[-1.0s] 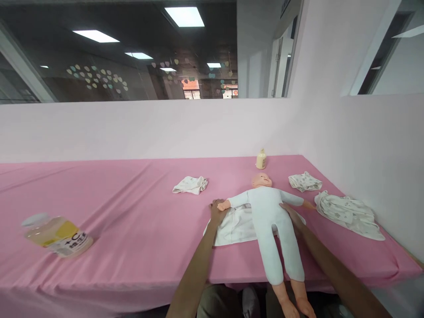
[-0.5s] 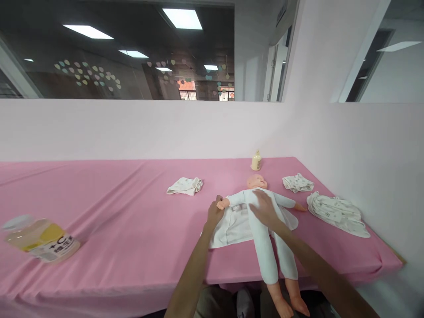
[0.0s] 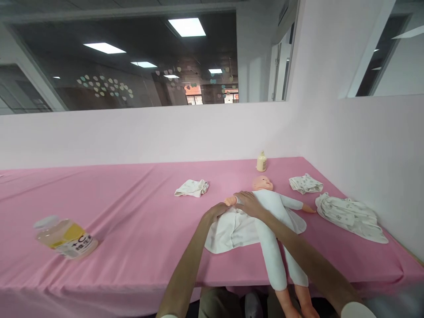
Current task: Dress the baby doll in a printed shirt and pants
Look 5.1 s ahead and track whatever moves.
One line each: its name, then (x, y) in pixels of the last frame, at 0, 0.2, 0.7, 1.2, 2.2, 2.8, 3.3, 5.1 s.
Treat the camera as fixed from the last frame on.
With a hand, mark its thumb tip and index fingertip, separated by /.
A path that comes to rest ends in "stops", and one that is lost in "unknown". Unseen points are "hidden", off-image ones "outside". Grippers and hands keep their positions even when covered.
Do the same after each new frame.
baby doll: (272, 215) (273, 216) (273, 216) (272, 216) (270, 216) (268, 214) hidden (262, 218)
printed baby shirt: (240, 226) (239, 227) (240, 221) (247, 222) (246, 219) (242, 211) (277, 219) hidden

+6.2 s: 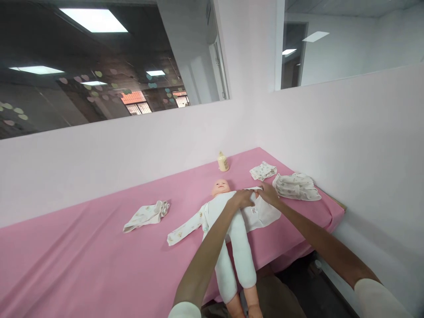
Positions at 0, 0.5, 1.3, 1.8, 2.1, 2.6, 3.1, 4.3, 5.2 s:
printed baby shirt: (253, 210) (251, 207) (245, 209) (245, 212) (229, 215) (232, 219) (231, 218) stops
left hand: (253, 204)/(255, 196) (249, 203)/(248, 199) (212, 229)/(216, 230) (201, 224)/(204, 232) (218, 215)/(218, 223) (223, 205)/(222, 203) (218, 200)/(220, 200) (224, 201)/(226, 202) (221, 200)/(224, 201)
right hand: (259, 190)/(259, 191) (257, 203)/(254, 194) (258, 220)/(258, 212) (261, 213)/(260, 203) (236, 227)/(227, 218) (226, 201)/(231, 199) (234, 195)/(230, 196) (225, 199)/(221, 202) (227, 206)/(222, 200)

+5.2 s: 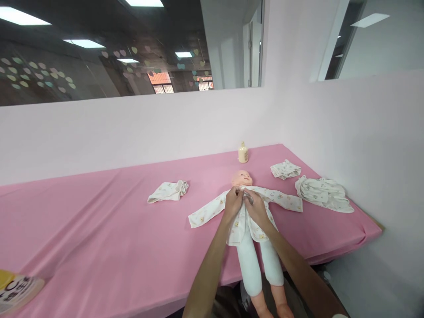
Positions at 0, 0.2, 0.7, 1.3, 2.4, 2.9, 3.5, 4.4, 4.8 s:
left hand: (241, 191)/(243, 192) (242, 201)/(242, 200) (239, 201)/(239, 202) (236, 200)/(239, 201) (246, 201)/(247, 203) (246, 202)/(248, 204) (246, 200)/(248, 202) (253, 220)/(249, 217) (242, 217)/(244, 215)
right hand: (247, 198)/(242, 191) (248, 208)/(246, 200) (254, 209)/(247, 202) (255, 200)/(251, 203) (252, 203)/(248, 199) (251, 204)/(245, 201) (250, 206)/(245, 199) (263, 220)/(256, 216) (260, 219)/(254, 213)

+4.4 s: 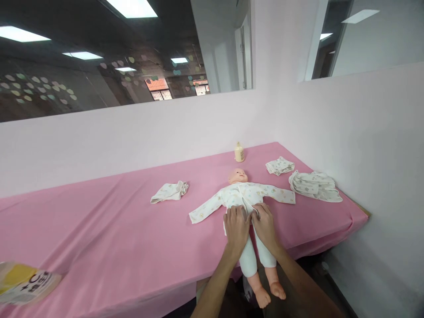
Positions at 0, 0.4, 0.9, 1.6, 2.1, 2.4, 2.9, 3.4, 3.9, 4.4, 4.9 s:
left hand: (247, 213)/(244, 210) (237, 210)/(240, 208) (243, 212)/(246, 208) (243, 211)/(247, 211) (243, 208)/(243, 208) (243, 209)/(243, 209) (241, 211)/(240, 211) (243, 217)/(241, 213) (225, 236)/(225, 228) (188, 198)/(185, 196) (180, 190)/(180, 194)
right hand: (257, 212)/(250, 209) (253, 211)/(248, 206) (252, 208)/(247, 206) (249, 214)/(243, 209) (248, 216)/(241, 212) (249, 217)/(245, 206) (249, 219)/(244, 212) (251, 223)/(248, 217) (268, 229)/(267, 223) (272, 233)/(269, 228) (270, 236)/(266, 229)

